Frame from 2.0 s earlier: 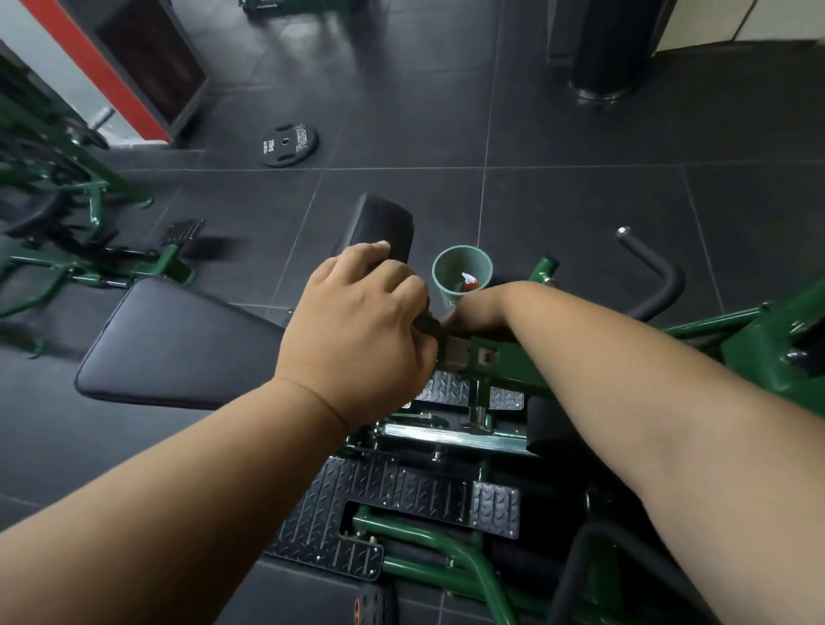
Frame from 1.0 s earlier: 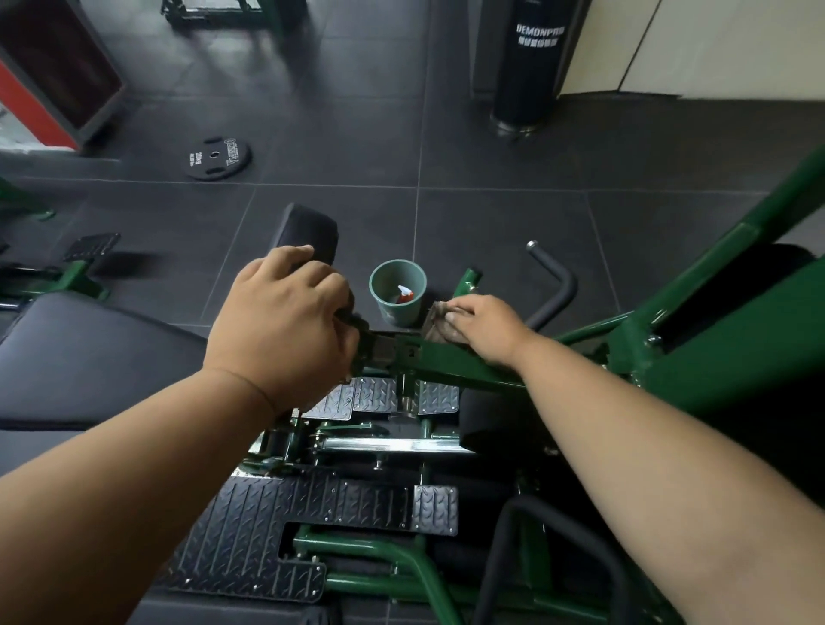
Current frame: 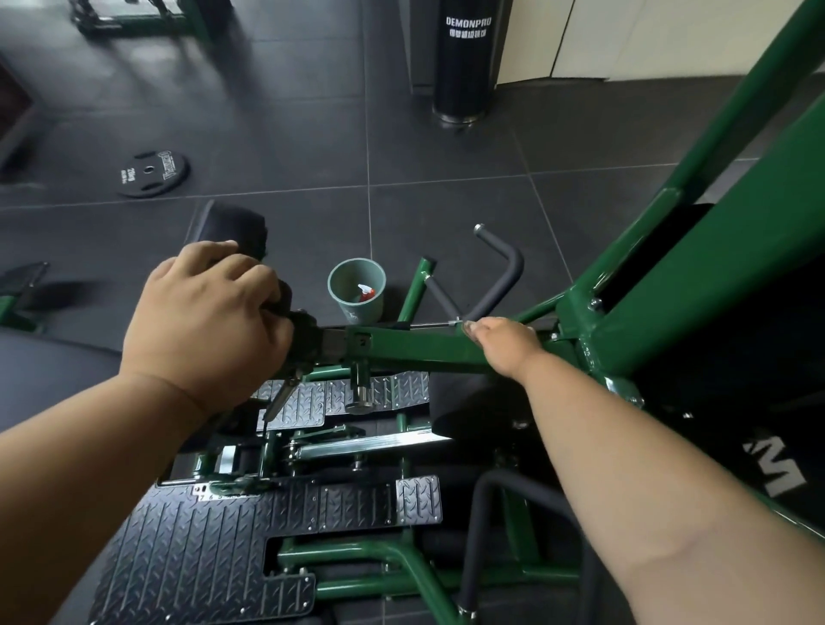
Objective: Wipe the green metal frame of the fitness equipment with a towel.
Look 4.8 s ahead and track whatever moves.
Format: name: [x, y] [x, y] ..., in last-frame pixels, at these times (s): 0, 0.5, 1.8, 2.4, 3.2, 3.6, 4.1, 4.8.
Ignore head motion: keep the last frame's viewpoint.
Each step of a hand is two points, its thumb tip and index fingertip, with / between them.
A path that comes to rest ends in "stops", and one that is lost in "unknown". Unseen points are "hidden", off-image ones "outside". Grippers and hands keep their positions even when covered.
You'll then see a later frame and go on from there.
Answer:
small beige-brown towel: [470, 330] [537, 339] [555, 346] [571, 351] hidden hidden [519, 331] [555, 397]
left hand: [268, 310]/[261, 307] [270, 312]/[265, 308] [289, 321]/[269, 323] [287, 316]/[266, 322] [278, 316]/[265, 318] stops
right hand: [470, 324]/[471, 339] [540, 344]/[534, 338] [562, 374]/[565, 329] [576, 383]/[580, 340] [559, 322]/[557, 319] [534, 338]/[539, 349] [532, 319]/[533, 335] [559, 397]/[569, 384]

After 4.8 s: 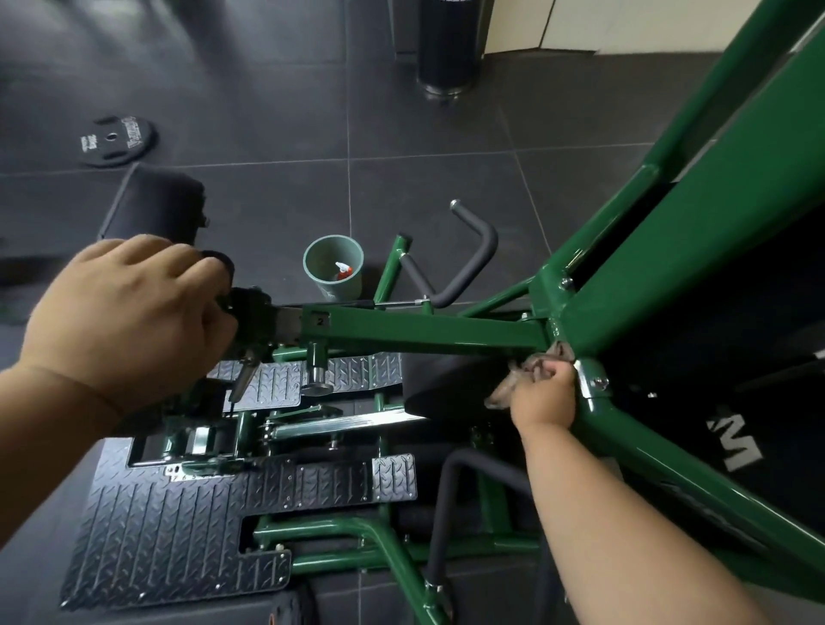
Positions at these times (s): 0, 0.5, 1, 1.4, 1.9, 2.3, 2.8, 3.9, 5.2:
small beige-brown towel: [522, 376] [526, 368] [495, 363] [489, 364] [402, 382] [412, 365] [482, 429] [527, 505] [584, 491]
left hand: [208, 291]/[201, 293] [203, 292]/[202, 291] [201, 289]/[199, 288] [201, 290]/[197, 290] [204, 290]/[198, 292] [203, 290]/[196, 292] [214, 301]/[196, 300] [231, 318]/[208, 318] outside
right hand: [526, 377]/[537, 363] [542, 370]/[552, 365] [508, 362]/[515, 371] [502, 371]/[504, 350] [433, 386]/[412, 364] [438, 353]/[418, 341] [516, 421]/[490, 405] [571, 485]/[543, 468] [591, 470]/[569, 458]

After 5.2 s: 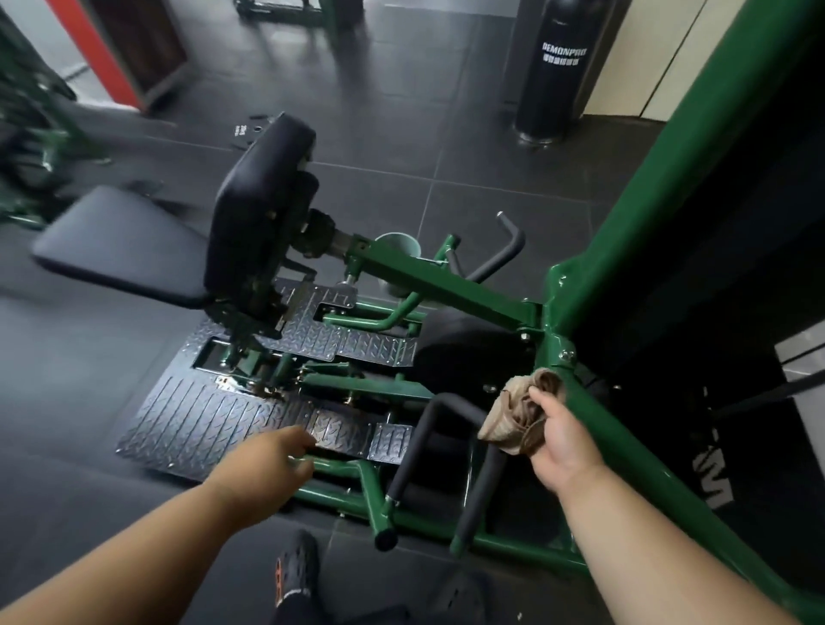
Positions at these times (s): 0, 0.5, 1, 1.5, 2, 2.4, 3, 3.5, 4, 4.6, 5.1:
small beige-brown towel: [518, 411] [375, 391] [343, 392] [335, 394] [305, 381] [315, 370] [324, 361] [336, 363] [349, 383] [367, 385] [359, 359]
left hand: [309, 463]/[312, 443] [248, 440]/[262, 425] [291, 416]/[300, 396] [321, 394]/[326, 393] [308, 384]/[299, 384] [319, 378]/[310, 376] [310, 372]/[322, 361] [330, 367]/[334, 363] [344, 393]/[350, 388] [361, 391]/[371, 380] [361, 374]/[362, 370]
right hand: [526, 392]/[516, 388] [378, 393]/[382, 382] [344, 388]/[352, 382] [341, 383]/[368, 380] [347, 399]/[358, 396] [346, 399]/[354, 386] [346, 397]/[353, 383] [342, 396]/[345, 379] [353, 399]/[357, 384] [356, 400]/[355, 387] [380, 414]/[371, 394]

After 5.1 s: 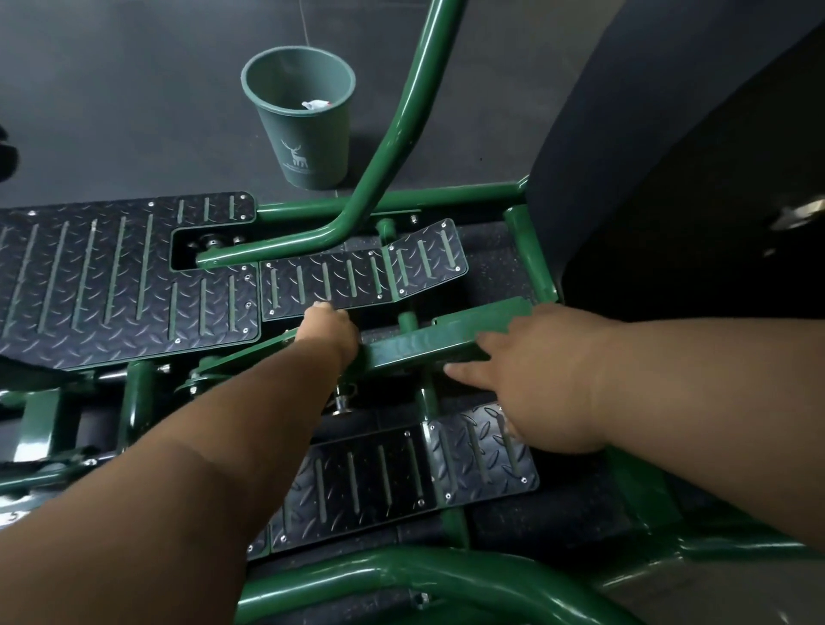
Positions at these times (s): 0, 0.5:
small beige-brown towel: [322, 308] [354, 341]
left hand: [341, 336]/[338, 329] [348, 366]/[363, 335]

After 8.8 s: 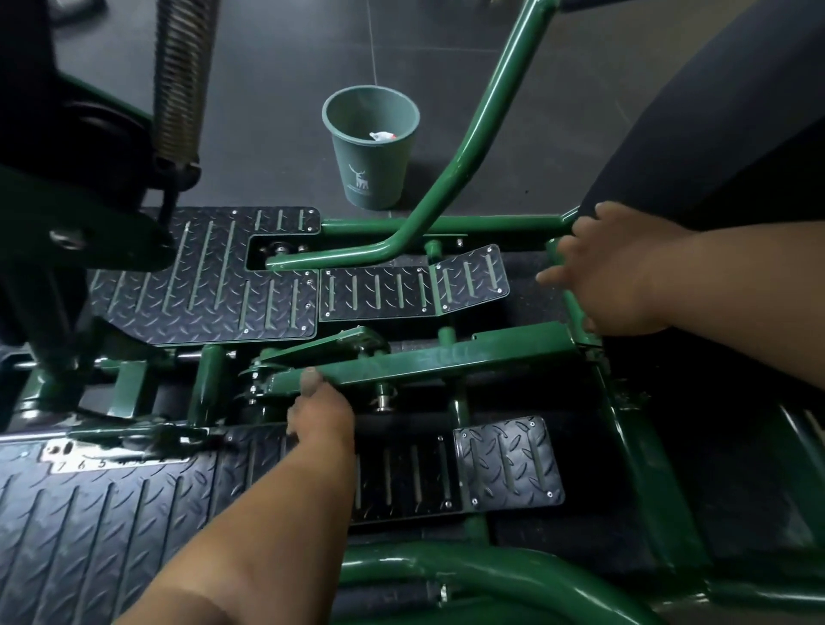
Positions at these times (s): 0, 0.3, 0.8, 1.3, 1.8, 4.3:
small beige-brown towel: [309, 381] [312, 390] [308, 388] [313, 386] [350, 372] [432, 505]
left hand: [315, 378]/[325, 392] [325, 362]/[305, 372] [336, 384]/[325, 393] [347, 382]/[332, 384] [359, 364]/[356, 375] [445, 486]/[430, 482]
right hand: [563, 335]/[532, 281] [536, 333]/[503, 272] [542, 330]/[511, 270] [561, 330]/[537, 282] [543, 334]/[516, 269] [537, 385]/[492, 325]

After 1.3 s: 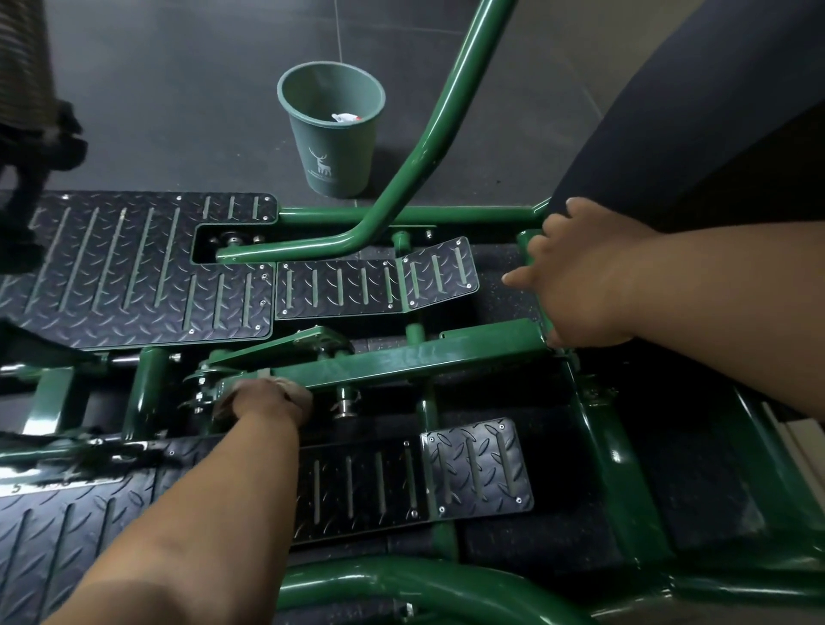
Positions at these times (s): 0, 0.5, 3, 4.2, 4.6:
small beige-brown towel: [268, 392] [309, 375] [391, 526] [598, 591] outside
left hand: [306, 387]/[290, 388] [318, 367]/[316, 378] [407, 504]/[390, 501] [584, 585]/[584, 592] outside
right hand: [531, 334]/[505, 280] [510, 339]/[482, 267] [502, 402]/[455, 332] [575, 299]/[584, 279] [762, 379]/[754, 349]

